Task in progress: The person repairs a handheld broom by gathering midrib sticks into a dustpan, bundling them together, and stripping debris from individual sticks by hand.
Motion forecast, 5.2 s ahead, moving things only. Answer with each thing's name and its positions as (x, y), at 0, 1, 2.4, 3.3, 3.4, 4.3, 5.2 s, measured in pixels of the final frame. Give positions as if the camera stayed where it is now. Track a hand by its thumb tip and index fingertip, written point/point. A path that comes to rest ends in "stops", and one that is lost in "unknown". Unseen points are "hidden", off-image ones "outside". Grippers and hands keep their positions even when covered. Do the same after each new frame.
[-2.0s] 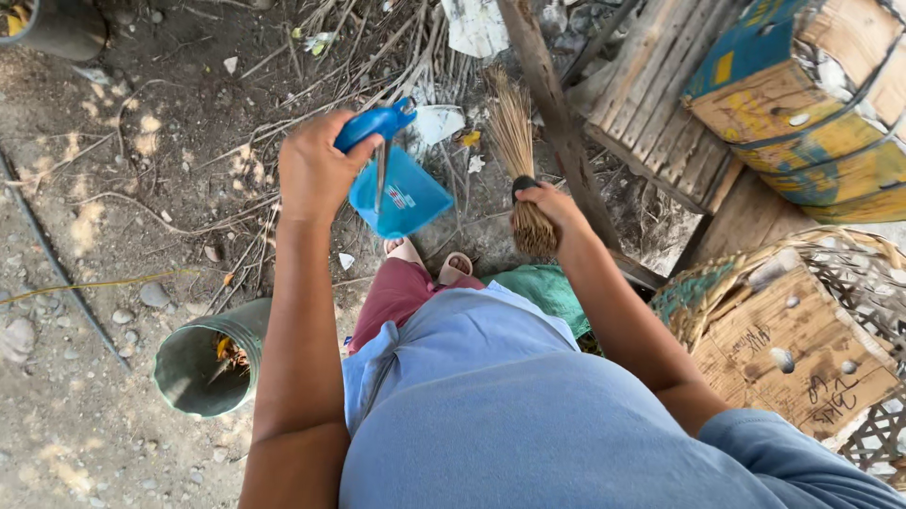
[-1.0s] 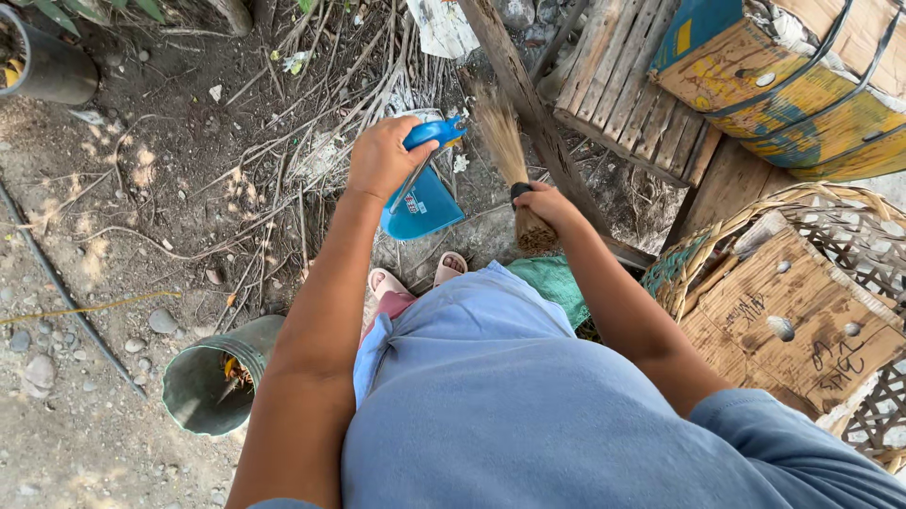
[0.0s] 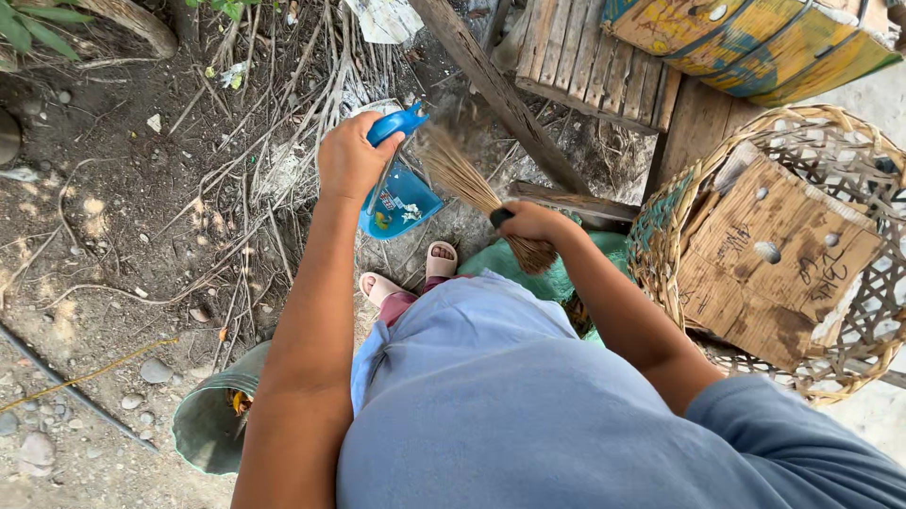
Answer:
blue long-handled dustpan: (398, 191) (397, 198) (396, 191) (398, 190) (397, 195) (390, 216) (368, 220)
midrib stick broom with black band: (481, 195) (494, 181) (466, 174) (444, 126) (447, 126) (481, 178) (465, 195)
left hand: (402, 136)/(383, 122) (405, 141)/(389, 128) (385, 189)/(361, 175) (384, 189)/(367, 180) (387, 192)/(367, 182) (388, 190)/(370, 177) (370, 217)/(351, 200)
right hand: (504, 233)/(502, 214) (519, 224)/(513, 203) (471, 196)/(472, 205) (448, 169)/(452, 158) (445, 168)/(448, 158) (492, 193)/(489, 213) (482, 198)/(477, 210)

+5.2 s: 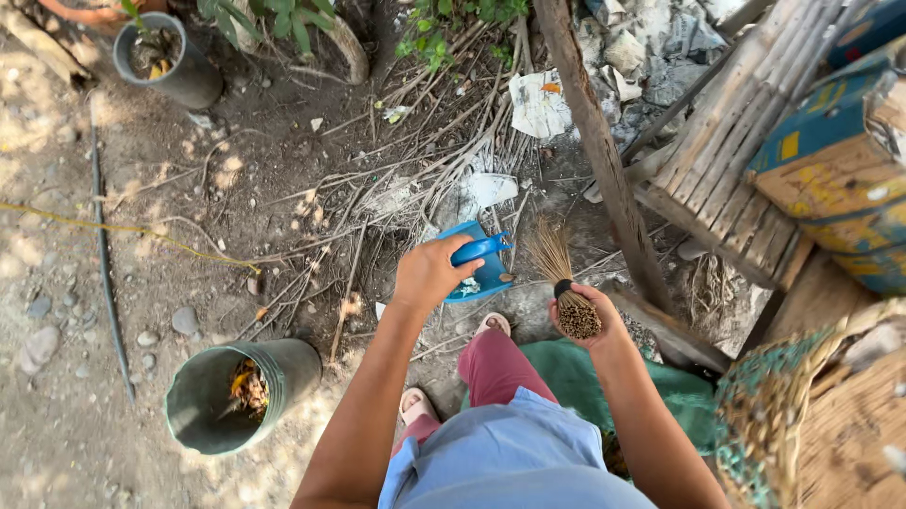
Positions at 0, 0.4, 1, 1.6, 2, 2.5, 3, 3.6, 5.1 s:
blue long-handled dustpan: (477, 263) (460, 282) (419, 334) (436, 350) (446, 354) (391, 454) outside outside outside
midrib stick broom with black band: (558, 273) (568, 275) (498, 348) (520, 308) (503, 316) (455, 325) (366, 358) (288, 402) outside
left hand: (481, 262)/(470, 238) (455, 265)/(442, 238) (450, 285)/(438, 259) (425, 298)/(339, 263) (434, 315)/(390, 306) (298, 389)/(316, 397) outside outside outside
right hand: (574, 283)/(562, 290) (588, 297)/(569, 304) (533, 370)/(516, 381) (557, 329)/(548, 343) (542, 323)/(534, 340) (494, 321)/(492, 341) (387, 353)/(395, 364) (328, 407)/(322, 400) (250, 482)/(243, 466)

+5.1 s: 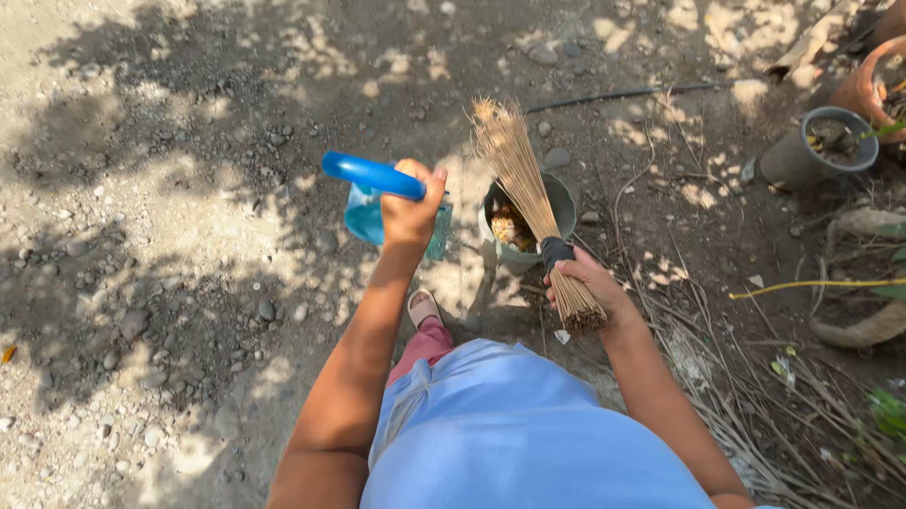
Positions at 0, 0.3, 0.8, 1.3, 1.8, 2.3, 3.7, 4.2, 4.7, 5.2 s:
blue long-handled dustpan: (371, 209) (412, 198) (410, 86) (421, 9) outside outside outside stops
midrib stick broom with black band: (535, 212) (522, 195) (499, 153) (535, 106) (565, 58) (547, 20) outside outside outside outside
left hand: (446, 171)/(429, 186) (424, 152)/(416, 168) (405, 97)/(402, 117) (396, 15)/(396, 37) outside outside outside/(495, 9) (506, 7)/outside outside outside
right hand: (560, 262)/(553, 245) (548, 231)/(554, 222) (525, 176)/(518, 178) (547, 125)/(540, 137) (566, 83)/(567, 89) (543, 52)/(547, 56) (505, 24)/(523, 25) outside outside outside

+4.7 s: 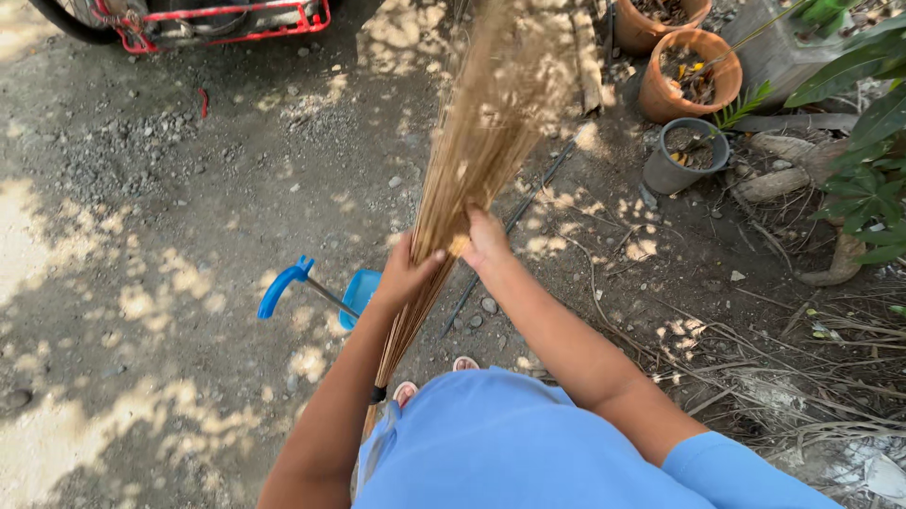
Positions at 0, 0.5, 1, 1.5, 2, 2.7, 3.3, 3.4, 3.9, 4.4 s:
midrib stick broom with black band: (447, 205) (456, 223) (469, 236) (464, 256) (461, 250) (468, 249) (472, 230) (471, 225) (485, 217) (488, 214)
left hand: (439, 256)/(420, 229) (443, 224)/(435, 228) (460, 231)/(451, 236) (455, 261)/(437, 273) (454, 248)/(435, 261) (464, 251)/(457, 265) (462, 242)/(459, 233) (461, 242)/(457, 236) (487, 238)/(482, 218) (481, 216)/(481, 199)
right hand: (468, 197)/(462, 193) (472, 229)/(503, 209) (477, 197)/(488, 170) (520, 150)/(520, 153) (468, 217)/(467, 202) (491, 194)/(490, 193) (493, 205)/(490, 208) (496, 211)/(492, 215) (497, 205)/(492, 209) (558, 198)/(553, 184)

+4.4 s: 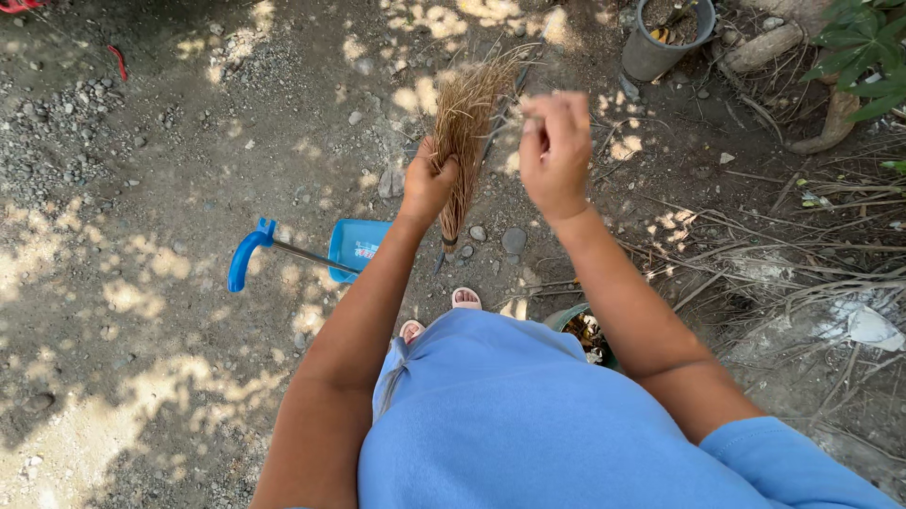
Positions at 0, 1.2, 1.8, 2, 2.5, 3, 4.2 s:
midrib stick broom with black band: (462, 153) (456, 157) (432, 152) (427, 155) (418, 162) (426, 167) (422, 177)
left hand: (454, 157)/(451, 138) (465, 187)/(464, 175) (434, 156)/(440, 150) (419, 151)/(430, 147) (392, 141)/(406, 126) (406, 161)/(413, 160) (409, 170)/(419, 175)
right hand: (530, 123)/(523, 108) (465, 165)/(454, 154) (494, 137)/(477, 130) (471, 141)/(477, 120) (465, 133)/(455, 141) (447, 149)/(436, 116) (445, 133)/(427, 102)

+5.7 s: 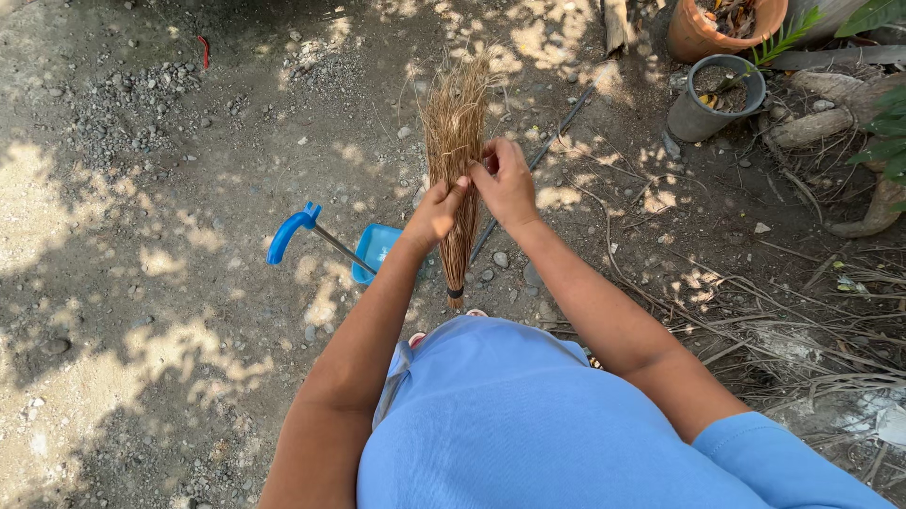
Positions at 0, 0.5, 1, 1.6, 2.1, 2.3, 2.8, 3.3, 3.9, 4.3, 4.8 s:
midrib stick broom with black band: (454, 177) (463, 172) (465, 170) (468, 173) (468, 174) (463, 177) (472, 197) (486, 204) (473, 221) (479, 216) (482, 204)
left hand: (466, 180)/(464, 198) (446, 168)/(460, 170) (479, 184)/(473, 161) (469, 180)/(464, 174) (476, 198)/(474, 185) (469, 199)/(465, 193) (474, 228)/(473, 223) (460, 212)/(456, 207) (478, 178)/(479, 188) (487, 185)/(483, 186) (487, 184)/(480, 172)
right hand: (474, 164)/(485, 156) (498, 146)/(493, 143) (489, 153)/(481, 155) (486, 177)/(481, 168) (482, 182)/(477, 168) (488, 170)/(483, 159) (497, 160)/(487, 167) (527, 144)/(516, 153) (515, 176)/(506, 177) (494, 175)/(490, 182) (497, 158)/(491, 166)

